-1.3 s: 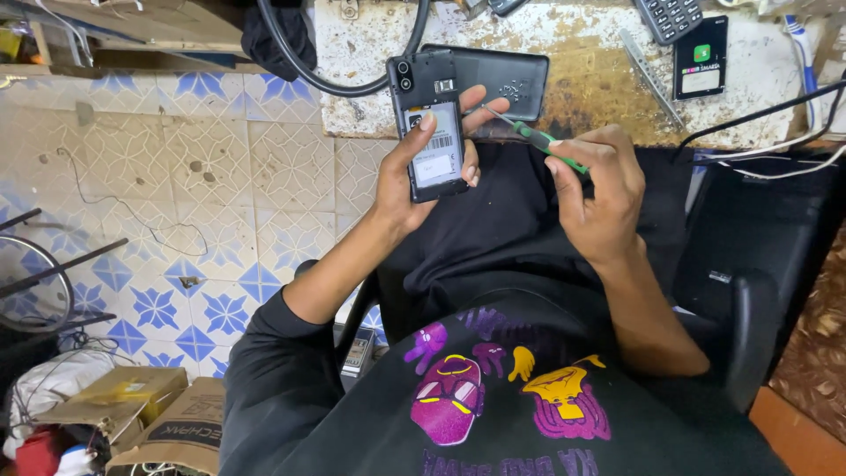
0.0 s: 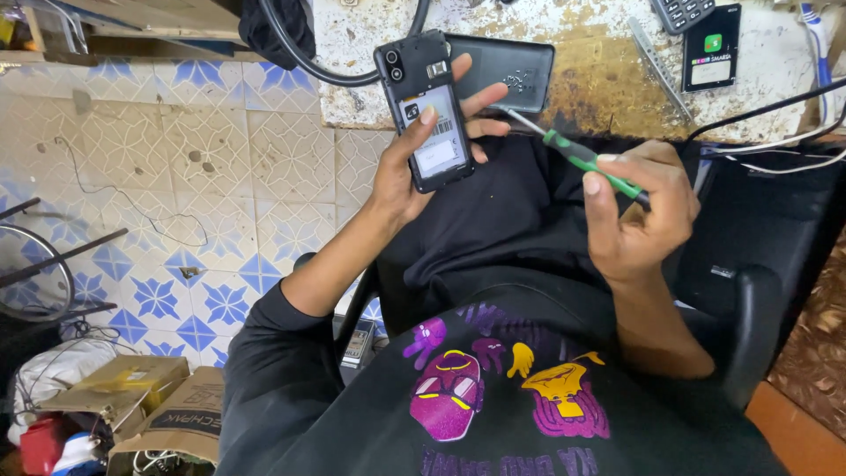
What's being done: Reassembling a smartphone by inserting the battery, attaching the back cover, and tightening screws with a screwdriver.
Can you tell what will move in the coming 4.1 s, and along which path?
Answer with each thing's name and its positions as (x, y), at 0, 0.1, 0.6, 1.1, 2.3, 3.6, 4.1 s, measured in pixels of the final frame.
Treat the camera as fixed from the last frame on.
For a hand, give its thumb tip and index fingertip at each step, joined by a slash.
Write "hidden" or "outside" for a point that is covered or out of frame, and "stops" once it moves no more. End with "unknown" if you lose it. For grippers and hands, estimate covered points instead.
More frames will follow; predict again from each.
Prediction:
green-handled screwdriver: (579, 156) (551, 177) (511, 192) (506, 190) (510, 175) (510, 172) (517, 171)
left hand: (434, 113)/(466, 60) (429, 112)/(462, 61) (417, 107)/(448, 57) (423, 116)/(453, 56) (433, 113)/(447, 59) (434, 113)/(451, 60) (431, 111)/(456, 60)
right hand: (596, 178)/(609, 169) (570, 193)/(580, 187) (524, 203)/(525, 197) (518, 202)/(519, 197) (519, 182)/(530, 176) (517, 175)/(541, 182) (524, 179)/(537, 169)

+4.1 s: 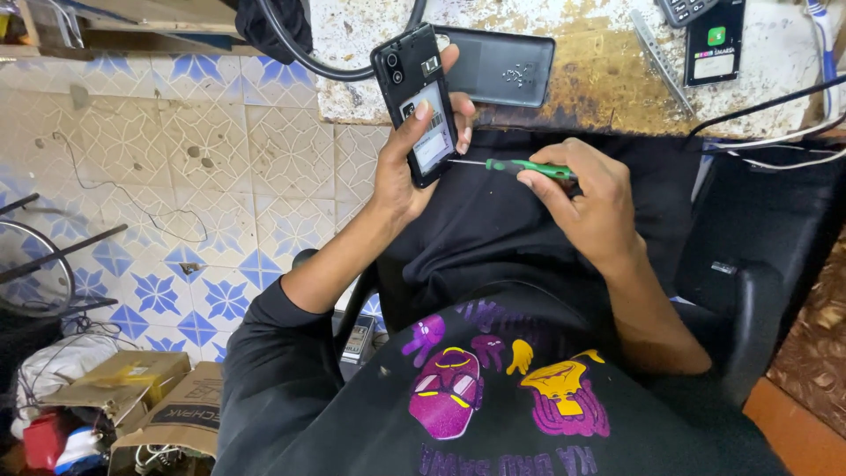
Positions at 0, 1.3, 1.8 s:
green-handled screwdriver: (516, 167) (535, 172) (526, 181)
left hand: (428, 106)/(454, 53) (385, 88)/(437, 47) (381, 86)/(440, 51)
right hand: (523, 174)/(535, 164) (559, 181)/(563, 175) (550, 192)/(550, 188)

